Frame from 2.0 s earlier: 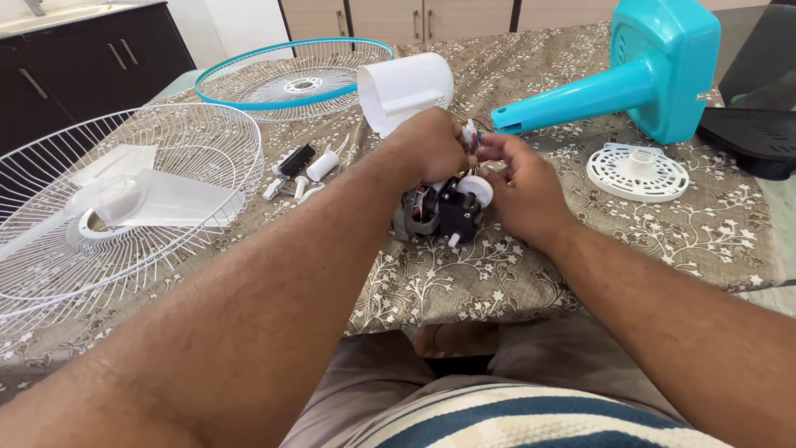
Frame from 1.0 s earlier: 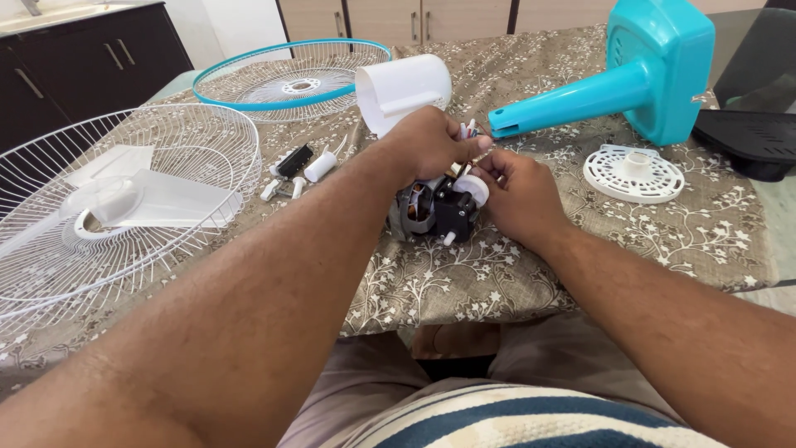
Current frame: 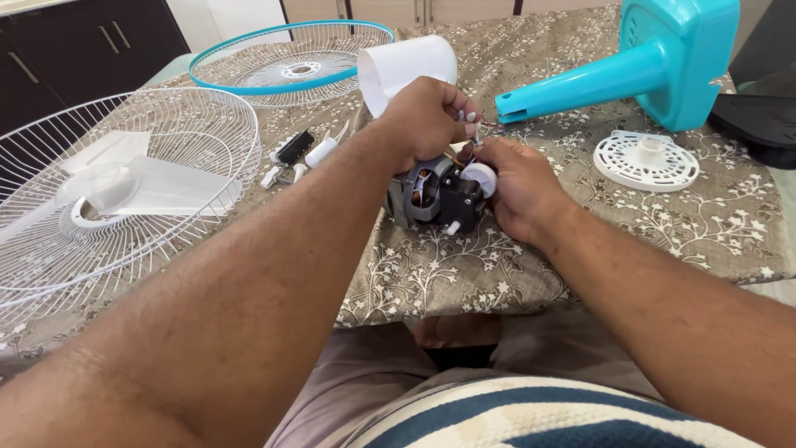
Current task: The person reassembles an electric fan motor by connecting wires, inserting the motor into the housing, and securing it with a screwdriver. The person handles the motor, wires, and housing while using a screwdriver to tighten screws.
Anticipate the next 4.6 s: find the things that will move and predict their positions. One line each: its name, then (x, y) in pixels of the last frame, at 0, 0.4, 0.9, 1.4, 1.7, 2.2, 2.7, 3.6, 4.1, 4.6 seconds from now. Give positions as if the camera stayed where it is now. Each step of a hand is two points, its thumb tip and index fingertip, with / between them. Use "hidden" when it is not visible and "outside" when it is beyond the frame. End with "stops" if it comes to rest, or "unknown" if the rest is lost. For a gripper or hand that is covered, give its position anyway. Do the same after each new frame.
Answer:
left hand: (474, 134)/(470, 128) (472, 141)/(472, 125) (476, 132)/(485, 125) (471, 135)/(464, 131) (470, 138)/(468, 133) (476, 140)/(479, 109) (481, 163)/(485, 149) (483, 159)/(457, 153) (482, 159)/(450, 147) (478, 154)/(449, 148)
right hand: (479, 146)/(470, 148) (477, 152)/(472, 153) (495, 133)/(477, 143) (475, 150)/(476, 151) (478, 147)/(477, 148) (484, 146)/(479, 147) (490, 147)/(495, 149) (486, 151)/(493, 156) stops

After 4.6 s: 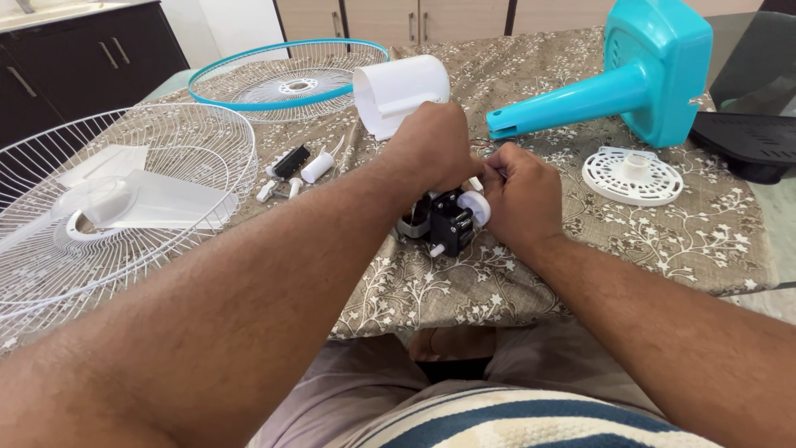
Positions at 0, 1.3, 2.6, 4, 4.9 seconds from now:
left hand: (472, 167)/(443, 161) (474, 157)/(460, 153) (474, 158)/(462, 148) (481, 153)/(479, 154) (484, 156)/(481, 153)
right hand: (478, 166)/(490, 172) (486, 164)/(485, 165) (506, 136)/(503, 141) (504, 139)/(505, 135) (489, 147)/(483, 137)

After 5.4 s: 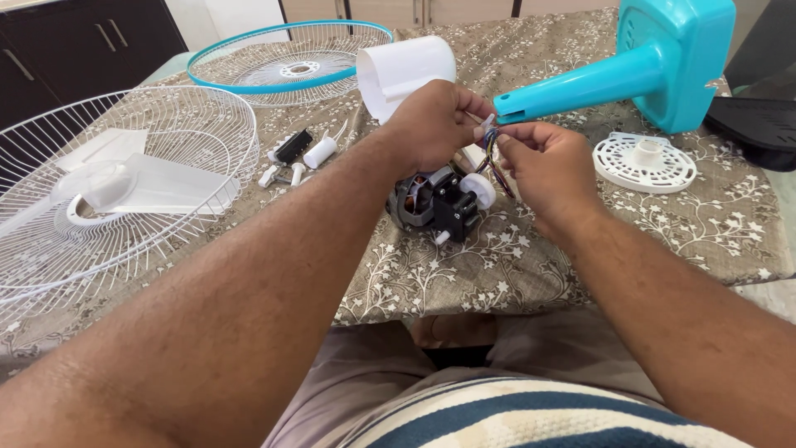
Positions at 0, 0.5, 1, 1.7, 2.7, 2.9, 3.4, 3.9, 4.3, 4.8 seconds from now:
fan motor with wires and white bracket: (433, 202) (436, 204) (434, 204) (433, 202) (396, 187) (369, 199) (369, 199) (369, 199) (408, 191) (422, 189)
left hand: (484, 130)/(492, 121) (484, 132)/(490, 135) (480, 134)/(487, 131) (474, 139)/(482, 132) (286, 163)/(287, 163) (278, 222)/(269, 215) (299, 227)/(283, 207) (311, 213)/(304, 202) (403, 188)/(407, 211) (422, 159)/(412, 187)
right hand: (499, 139)/(494, 141) (499, 124)/(500, 122) (497, 138)/(488, 145) (507, 124)/(491, 144) (413, 165)/(429, 136) (351, 218)/(360, 201) (335, 286)/(338, 255) (392, 185)/(403, 179) (450, 167)/(473, 169) (438, 190)/(466, 172)

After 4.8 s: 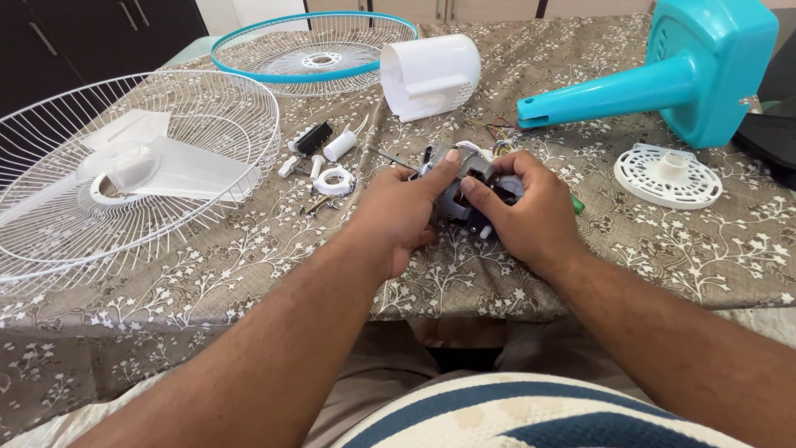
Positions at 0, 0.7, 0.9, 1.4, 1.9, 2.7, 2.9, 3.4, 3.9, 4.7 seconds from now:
fan motor with wires and white bracket: (463, 187) (473, 186) (467, 181) (441, 158) (424, 152) (453, 164) (448, 145) (522, 99) (532, 123) (467, 119)
left hand: (453, 155)/(437, 183) (466, 116)/(467, 149) (472, 142)/(460, 158) (431, 124)/(425, 120) (405, 111)/(416, 116) (433, 105)/(442, 122) (431, 73)/(443, 96) (414, 103)/(415, 125) (436, 107)/(458, 129) (435, 147)/(436, 148)
right hand: (465, 188)/(493, 172) (476, 183)/(504, 150) (469, 193)/(504, 150) (512, 152)/(512, 136) (508, 159)/(511, 168) (420, 213)/(470, 94) (430, 203)/(464, 90) (581, 81)/(494, 106) (585, 111)/(493, 141) (476, 171)/(488, 200)

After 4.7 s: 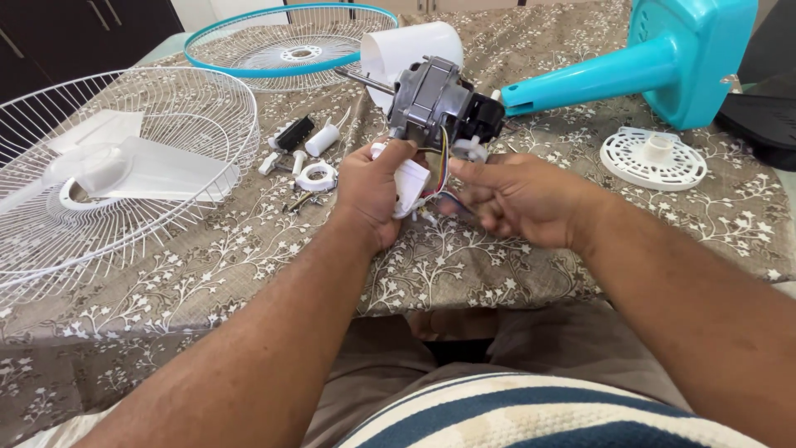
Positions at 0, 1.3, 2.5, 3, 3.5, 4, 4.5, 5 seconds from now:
fan motor with wires and white bracket: (442, 109) (484, 160) (538, 107) (534, 108) (506, 106) (438, 112) (393, 100) (430, 116)
left hand: (415, 140)/(416, 141) (434, 166)/(435, 172) (464, 112)/(478, 150) (498, 100)/(491, 139) (477, 76)/(528, 103) (449, 88)/(463, 103) (426, 96)/(378, 119) (462, 138)/(401, 132)
right hand: (458, 164)/(471, 193) (480, 118)/(465, 144) (622, 89)/(524, 84) (585, 81)/(504, 88) (530, 102)/(491, 105) (543, 98)/(491, 113) (549, 113)/(552, 108) (583, 96)/(575, 74)

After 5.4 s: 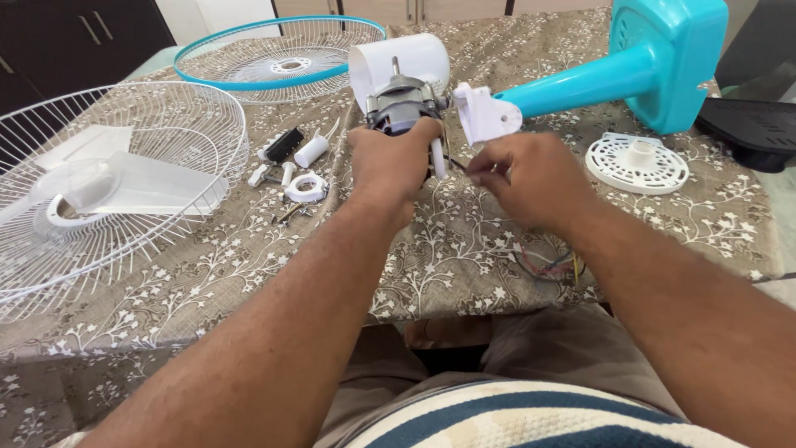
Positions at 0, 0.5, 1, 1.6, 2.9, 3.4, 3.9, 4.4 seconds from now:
fan motor with wires and white bracket: (404, 115) (426, 111) (450, 128) (476, 121) (507, 101) (498, 104) (500, 103) (498, 110)
white plastic motor housing: (398, 66) (398, 66) (398, 66) (398, 66) (401, 86) (408, 89) (414, 97) (420, 98)
left hand: (438, 126)/(383, 137) (453, 133)/(403, 119) (457, 143)/(447, 140) (433, 36)/(430, 78) (398, 104)/(351, 43) (391, 111)/(361, 76) (443, 150)/(379, 109) (399, 133)/(375, 109)
right hand: (475, 180)/(473, 170) (506, 116)/(519, 125) (533, 89)/(470, 132) (526, 86)/(469, 107) (557, 79)/(504, 93) (545, 84)/(493, 98) (548, 84)/(497, 95) (548, 92)/(488, 98)

